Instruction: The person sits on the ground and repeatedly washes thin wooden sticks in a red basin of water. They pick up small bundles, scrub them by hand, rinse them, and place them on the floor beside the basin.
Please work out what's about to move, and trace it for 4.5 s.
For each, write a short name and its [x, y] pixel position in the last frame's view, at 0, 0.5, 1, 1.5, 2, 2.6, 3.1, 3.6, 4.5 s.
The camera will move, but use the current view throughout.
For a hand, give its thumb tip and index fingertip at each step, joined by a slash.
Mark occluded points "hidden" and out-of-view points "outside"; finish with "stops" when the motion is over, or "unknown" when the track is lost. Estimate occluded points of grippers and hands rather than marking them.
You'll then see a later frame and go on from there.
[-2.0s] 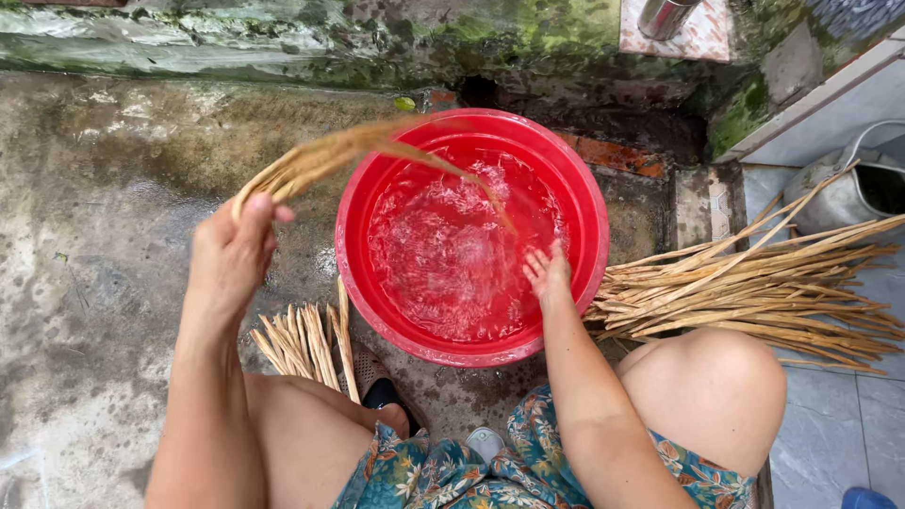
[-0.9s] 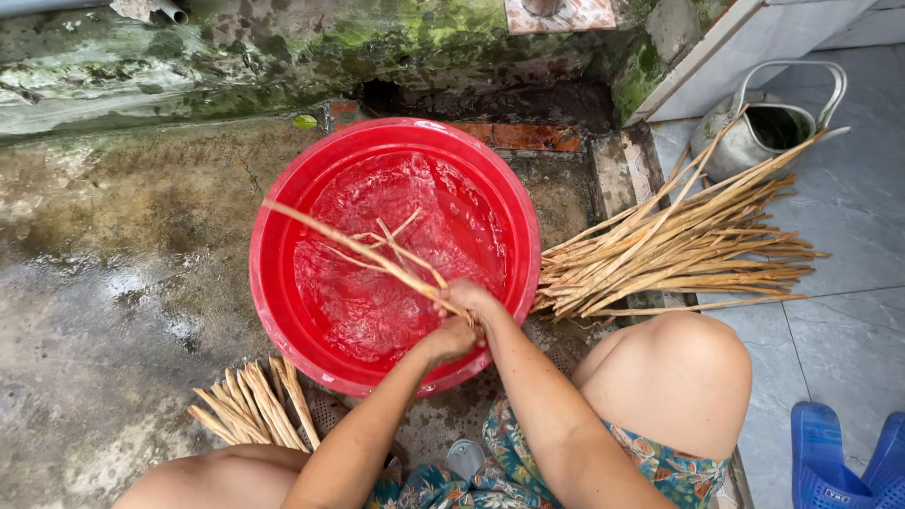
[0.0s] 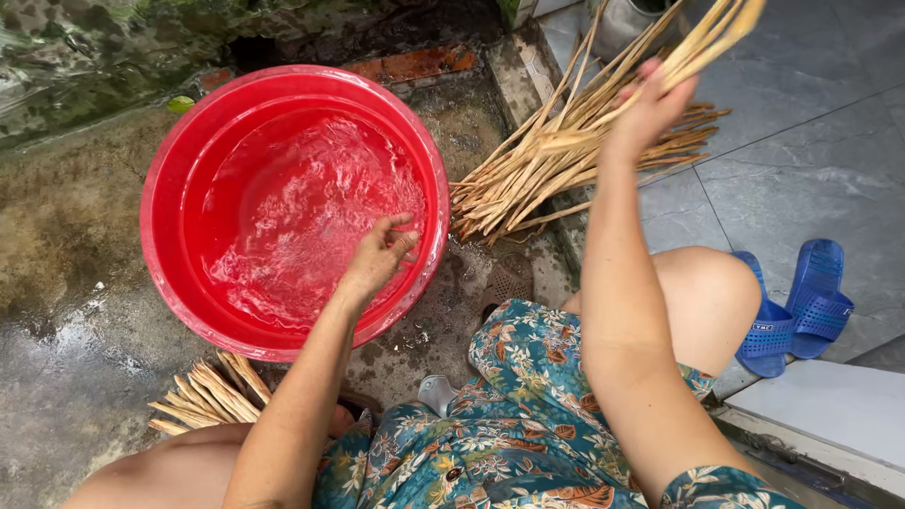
bundle of thin wooden sticks: [667, 73] [578, 134] hidden hidden hidden hidden hidden hidden hidden
bundle of thin wooden sticks: hidden hidden hidden [154, 421] [121, 465] [77, 407] [53, 237] [299, 231] [277, 219]
left hand: [414, 236]/[408, 218] [179, 218]/[181, 205] [181, 462]/[161, 459] [214, 476]/[200, 477] [205, 472]/[193, 478] [136, 437]/[119, 445] [203, 274]/[230, 230] [311, 265]/[297, 258] [308, 244]/[314, 243]
right hand: [652, 72]/[681, 52] [536, 153]/[550, 159] [491, 129]/[497, 112] [391, 198]/[383, 187] [394, 223]/[388, 213] [354, 244]/[352, 216] [287, 268]/[282, 237] [350, 276]/[347, 259] [323, 284]/[316, 279]

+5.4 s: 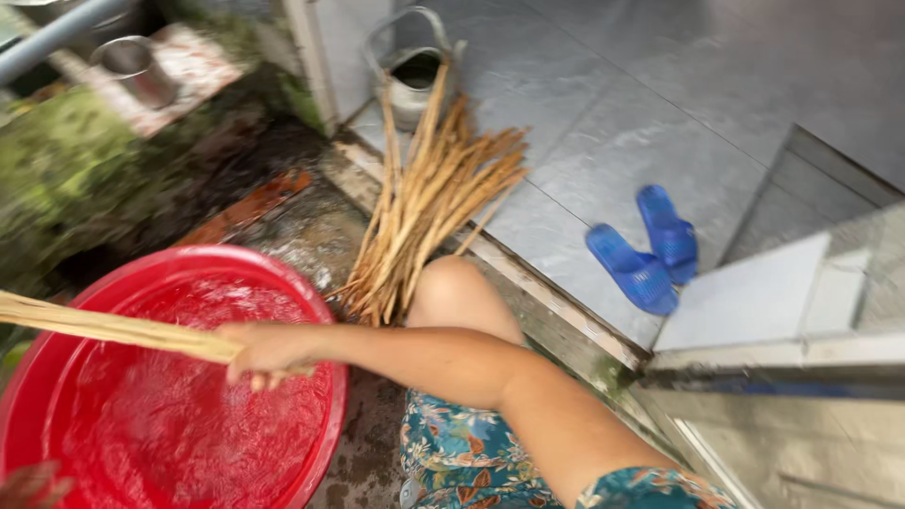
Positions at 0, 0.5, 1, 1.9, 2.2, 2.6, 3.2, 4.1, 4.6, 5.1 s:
bundle of thin wooden sticks: [127, 331] [126, 346] [125, 362] [10, 467] [135, 370] [80, 455] [34, 507] outside [148, 388] outside

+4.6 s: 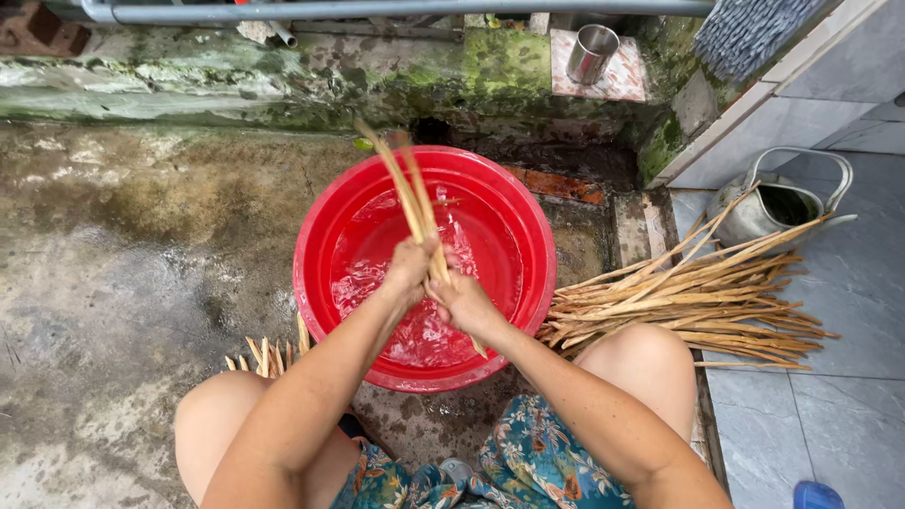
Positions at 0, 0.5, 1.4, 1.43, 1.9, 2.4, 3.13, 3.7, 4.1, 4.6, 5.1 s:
bundle of thin wooden sticks: [427, 240] [340, 275] [377, 241] [366, 239] [442, 228] [348, 154] [384, 222] [355, 217] [383, 249] [350, 255] [392, 271]
left hand: [427, 234]/[431, 236] [218, 189]/[243, 190] [367, 195]/[382, 200] [349, 184]/[366, 190] [446, 221]/[453, 222] [390, 193]/[396, 184] [388, 205]/[400, 209] [231, 174]/[288, 174] [391, 228]/[404, 227] [299, 220]/[306, 211] [421, 286]/[409, 299]
right hand: [429, 289]/[428, 306] [451, 330]/[449, 340] [420, 308]/[414, 315] [419, 312]/[412, 318] [436, 269]/[428, 282] [442, 253]/[422, 259] [414, 292]/[419, 315] [473, 288]/[463, 296] [426, 304]/[428, 326] [473, 303]/[468, 308] [415, 334]/[416, 332]

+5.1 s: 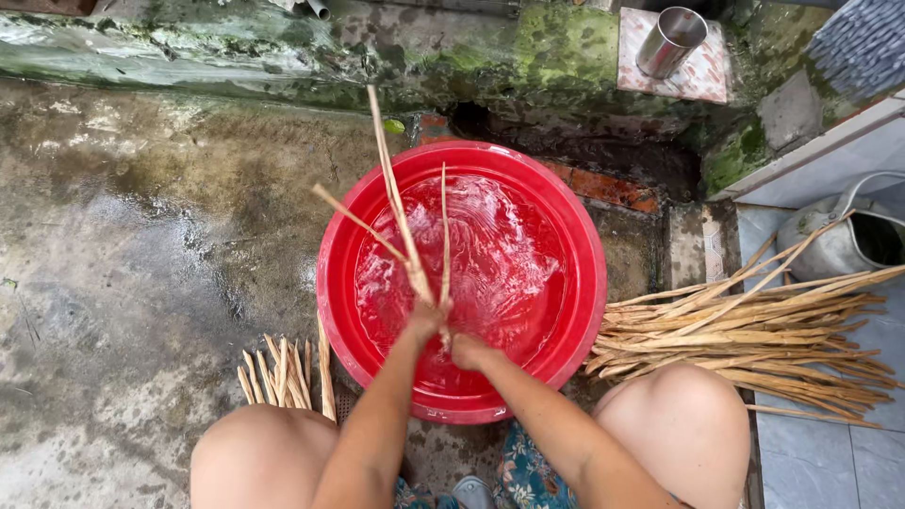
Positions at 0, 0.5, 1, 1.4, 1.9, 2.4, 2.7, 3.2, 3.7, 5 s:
bundle of thin wooden sticks: [421, 276] [425, 304] [409, 251] [451, 250] [480, 294] [491, 281] [497, 282] [520, 279] [505, 262] [499, 269]
left hand: [452, 296]/[437, 306] [472, 307]/[461, 318] [403, 215]/[418, 226] [475, 249]/[473, 271] [499, 307]/[489, 302] [522, 263]/[526, 275] [532, 273]/[542, 271] [541, 271]/[544, 278] [537, 256]/[539, 260] [530, 279]/[526, 273]
right hand: [443, 347]/[443, 342] [450, 330]/[450, 337] [470, 298]/[472, 309] [530, 287]/[541, 301] [544, 293]/[543, 293] [526, 235]/[508, 248] [582, 205]/[551, 217] [600, 193]/[581, 205] [598, 202]/[577, 208] [694, 184]/[678, 187]

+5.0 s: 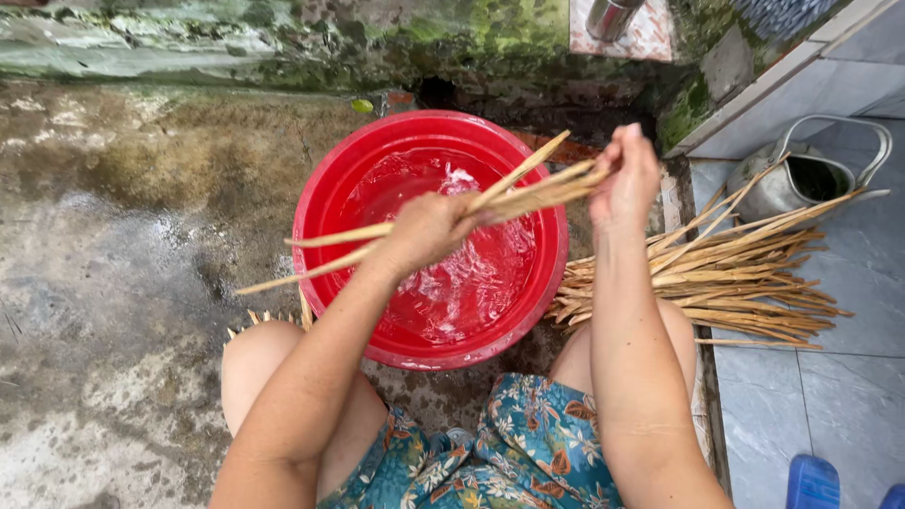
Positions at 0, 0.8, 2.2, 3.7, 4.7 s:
bundle of thin wooden sticks: [460, 212] [407, 222] [411, 224] [662, 287] hidden
left hand: [487, 216]/[485, 215] [428, 232]/[406, 222] [423, 240]/[423, 258] [211, 190]/[219, 180] [300, 408]/[275, 415]
right hand: [626, 119]/[613, 125] [510, 253]/[511, 264] [456, 253]/[455, 266] [596, 292]/[611, 295] [555, 256]/[559, 241]

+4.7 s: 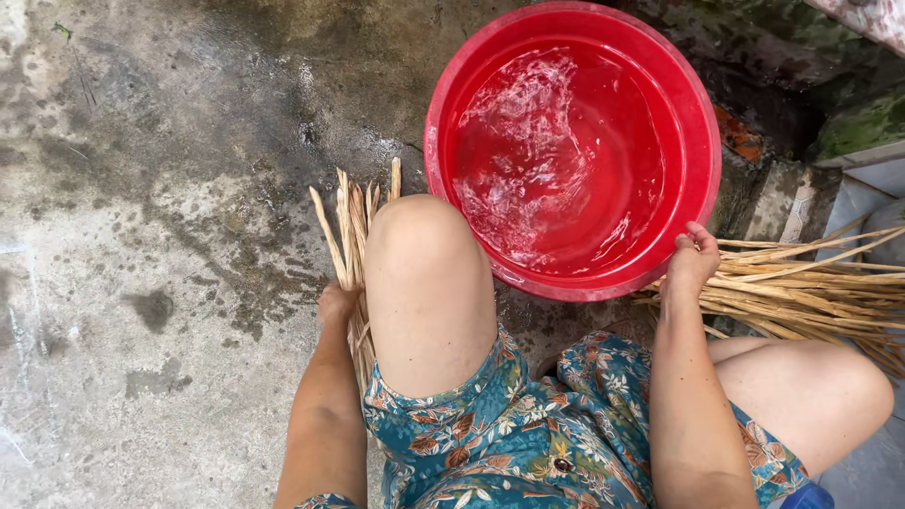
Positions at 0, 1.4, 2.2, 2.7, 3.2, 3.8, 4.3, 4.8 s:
bundle of thin wooden sticks: [344, 276] [610, 142] [512, 161] [543, 110] [533, 80] [691, 162] [667, 189] [675, 175]
left hand: [369, 284]/[340, 282] [538, 188]/[551, 155] [550, 175]/[517, 176] outside/[511, 1] outside [685, 178]/[680, 189] [665, 195]/[649, 225] [673, 193]/[645, 218]
right hand: [681, 230]/[693, 216] [603, 197]/[616, 187] [509, 201]/[497, 207] [622, 228]/[623, 245] [589, 215]/[580, 215] [763, 117]/[726, 119] [815, 117]/[781, 124] [746, 116]/[734, 112]

